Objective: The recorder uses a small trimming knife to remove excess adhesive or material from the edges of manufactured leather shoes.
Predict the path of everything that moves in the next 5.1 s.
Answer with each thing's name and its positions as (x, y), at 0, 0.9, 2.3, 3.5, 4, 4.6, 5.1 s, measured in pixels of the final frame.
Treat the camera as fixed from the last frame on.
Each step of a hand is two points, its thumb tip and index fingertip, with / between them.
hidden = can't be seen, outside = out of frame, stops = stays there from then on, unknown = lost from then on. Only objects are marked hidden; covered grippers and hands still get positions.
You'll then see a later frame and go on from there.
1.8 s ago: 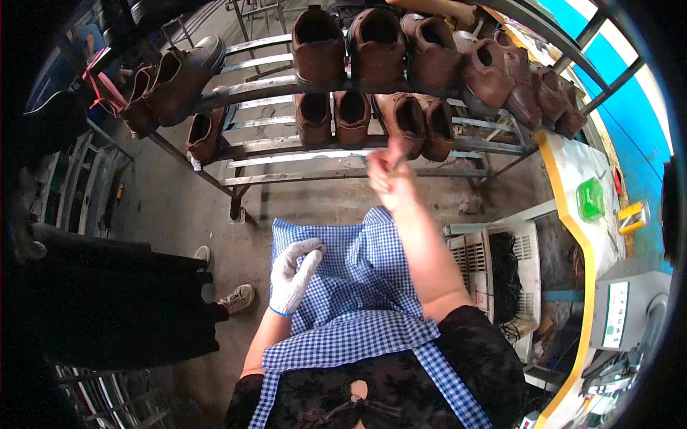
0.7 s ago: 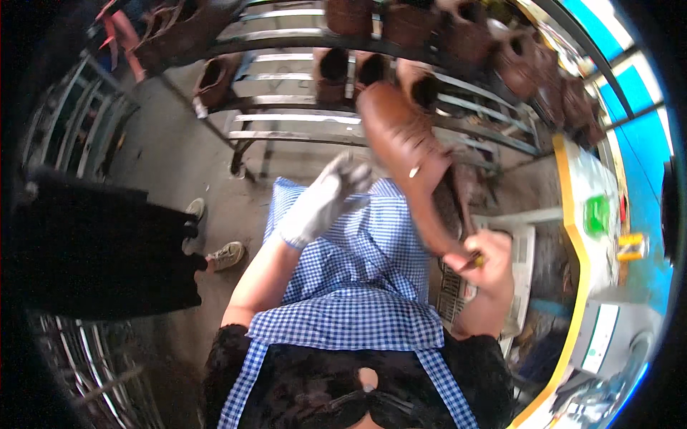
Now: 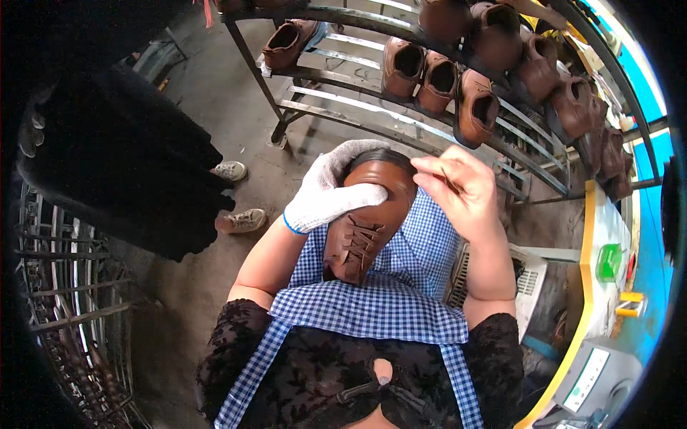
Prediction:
small trimming knife: (447, 182) (430, 189) (423, 197) stops
left hand: (383, 195)/(379, 147) (389, 209)/(379, 161) (399, 221)/(389, 177) unknown
right hand: (422, 179)/(420, 161) (451, 207)/(436, 189) (440, 208)/(418, 193) (456, 219)/(439, 201) (452, 218)/(437, 202) (453, 218)/(438, 203) (445, 215)/(435, 200)

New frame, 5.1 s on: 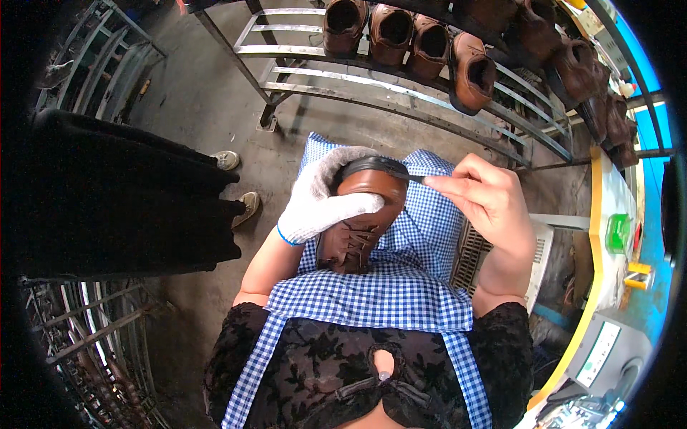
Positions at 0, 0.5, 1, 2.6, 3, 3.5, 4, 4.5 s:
small trimming knife: (423, 179) (418, 177) (417, 174) (405, 173) (402, 173) (404, 175) (420, 183) (422, 180)
brown leather shoe: (362, 217) (359, 213) (345, 202) (354, 215) stops
left hand: (379, 206)/(369, 155) (375, 202)/(364, 154) (349, 178)/(333, 133) (369, 199)/(359, 151) (375, 204)/(366, 152) stops
right hand: (444, 196)/(431, 181) (446, 198)/(427, 181) (436, 191)/(424, 170) (437, 189)/(417, 174) (435, 190)/(416, 176) (436, 188)/(415, 173) (445, 196)/(429, 179) (446, 196)/(433, 179)

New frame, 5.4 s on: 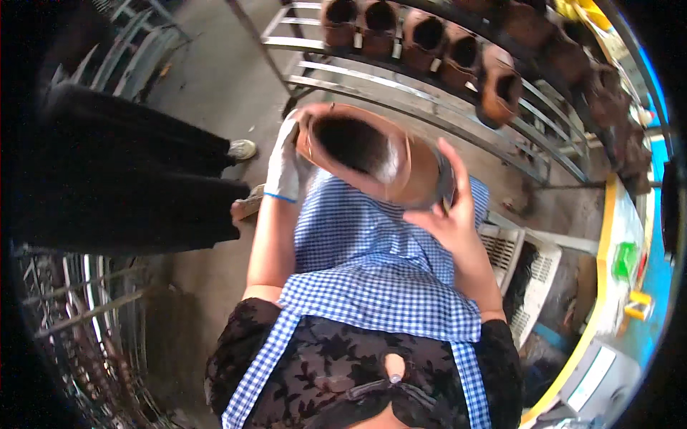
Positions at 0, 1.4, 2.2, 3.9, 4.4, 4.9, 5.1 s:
small trimming knife: hidden (527, 150) hidden (537, 127) (535, 125) (548, 142) (537, 119)
brown leather shoe: (374, 156) (531, 110) (554, 128) stops
wheeled metal shoe rack: (443, 77) (443, 77) (439, 74) (455, 84) (453, 86) (469, 97) (434, 72)
left hand: (287, 120)/(311, 111) (396, 116)/(396, 111) (366, 67)/(371, 68) (347, 56)/(350, 51) (361, 76)/(365, 62) (382, 56)/(391, 55) (334, 56)/(339, 58)
right hand: (400, 219)/(436, 142) (513, 134)/(529, 144) (548, 137)/(543, 142) (528, 123)/(522, 128) (524, 123)/(517, 131) (538, 139)/(530, 142) (526, 118)/(518, 118)

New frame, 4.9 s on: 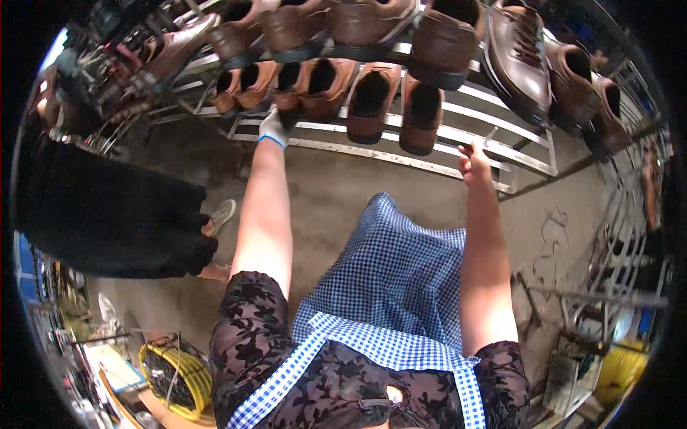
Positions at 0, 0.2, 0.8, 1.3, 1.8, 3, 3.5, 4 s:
small trimming knife: (487, 139) (462, 116) (455, 160) (436, 239) hidden hidden hidden (388, 205)
brown leather shoe: (371, 103) (371, 103) (371, 100) (376, 200) (376, 218) (366, 210) (370, 96) (348, 118)
brown leather shoe: (326, 88) (326, 88) (326, 88) (326, 88) (326, 88) (326, 88) (325, 87) (337, 185)
wheeled metal shoe rack: (381, 116) (331, 103) (363, 104) (342, 117) stops
left hand: (274, 103)/(287, 98) (224, 118)/(235, 117) (379, 133)/(363, 119) (339, 224)/(353, 210) (398, 347)/(394, 332) (317, 140)/(328, 134) (319, 116)/(307, 98) (277, 190)/(290, 182)
right hand: (474, 140)/(463, 146) (447, 119)/(438, 122) (462, 162)/(453, 159) (388, 256)/(418, 207) (430, 272)/(397, 259) (371, 291)/(406, 239) (354, 124)/(388, 103) (344, 226)/(359, 175)

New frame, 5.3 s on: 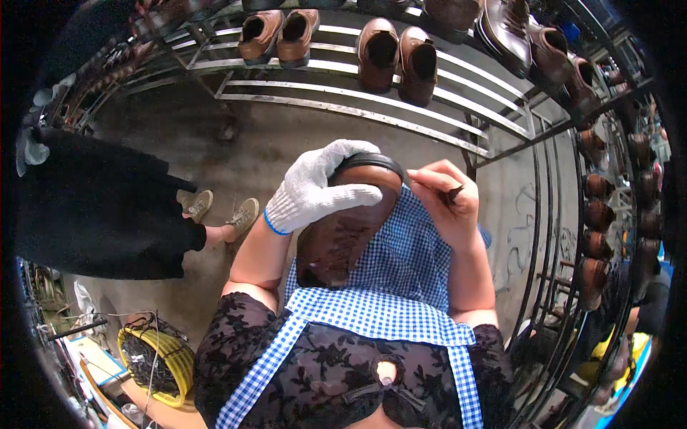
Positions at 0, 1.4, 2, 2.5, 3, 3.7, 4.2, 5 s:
small trimming knife: (451, 195) (415, 192) (411, 181) (411, 193) (419, 195) (405, 189) (406, 192) (416, 198)
brown leather shoe: (346, 223) (354, 229) (354, 228) (354, 221) (354, 226) (354, 228) (358, 228) (365, 225)
left hand: (374, 200)/(372, 155) (378, 213)/(377, 175) (377, 211)/(377, 172) (372, 207)/(374, 164) (374, 215)/(377, 170) (380, 213)/(380, 177) (386, 216)/(386, 180) (386, 214)/(387, 178)
right hand: (411, 188)/(410, 175) (449, 214)/(426, 198) (436, 206)/(417, 187) (437, 212)/(422, 194) (443, 216)/(428, 198) (433, 209)/(416, 193) (437, 216)/(420, 197) (443, 220)/(427, 202)

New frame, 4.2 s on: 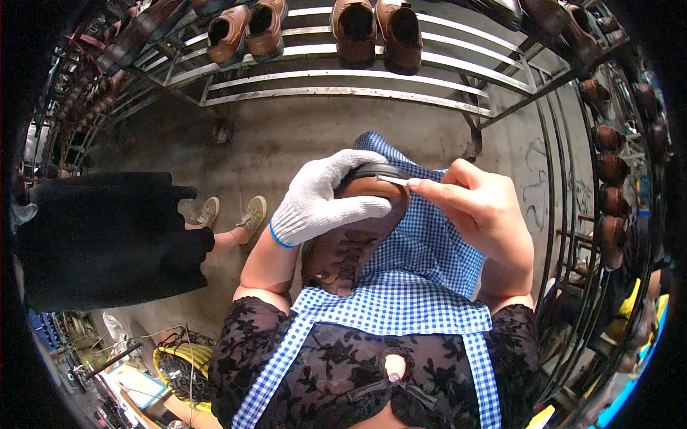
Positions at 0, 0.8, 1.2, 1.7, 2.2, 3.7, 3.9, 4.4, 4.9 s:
small trimming knife: (403, 182) (414, 187) (405, 198) (398, 183) (411, 191) (417, 223) (409, 228) (448, 198) (412, 190)
brown leather shoe: (352, 231) (356, 228) (356, 228) (356, 228) (356, 231) (366, 230) (367, 234) (367, 226) (364, 225)
left hand: (384, 210)/(382, 170) (384, 207)/(382, 168) (382, 210)/(380, 168) (384, 209)/(380, 167) (385, 212)/(383, 169) (407, 217)/(410, 178) (413, 223)/(418, 183) (397, 215)/(398, 169) (395, 209)/(390, 165)
right hand: (439, 203)/(417, 187) (447, 206)/(426, 190) (433, 218)/(415, 198) (422, 207)/(406, 184) (446, 210)/(421, 194) (442, 205)/(438, 195) (439, 209)/(444, 198) (445, 216)/(440, 186) (438, 214)/(424, 190)

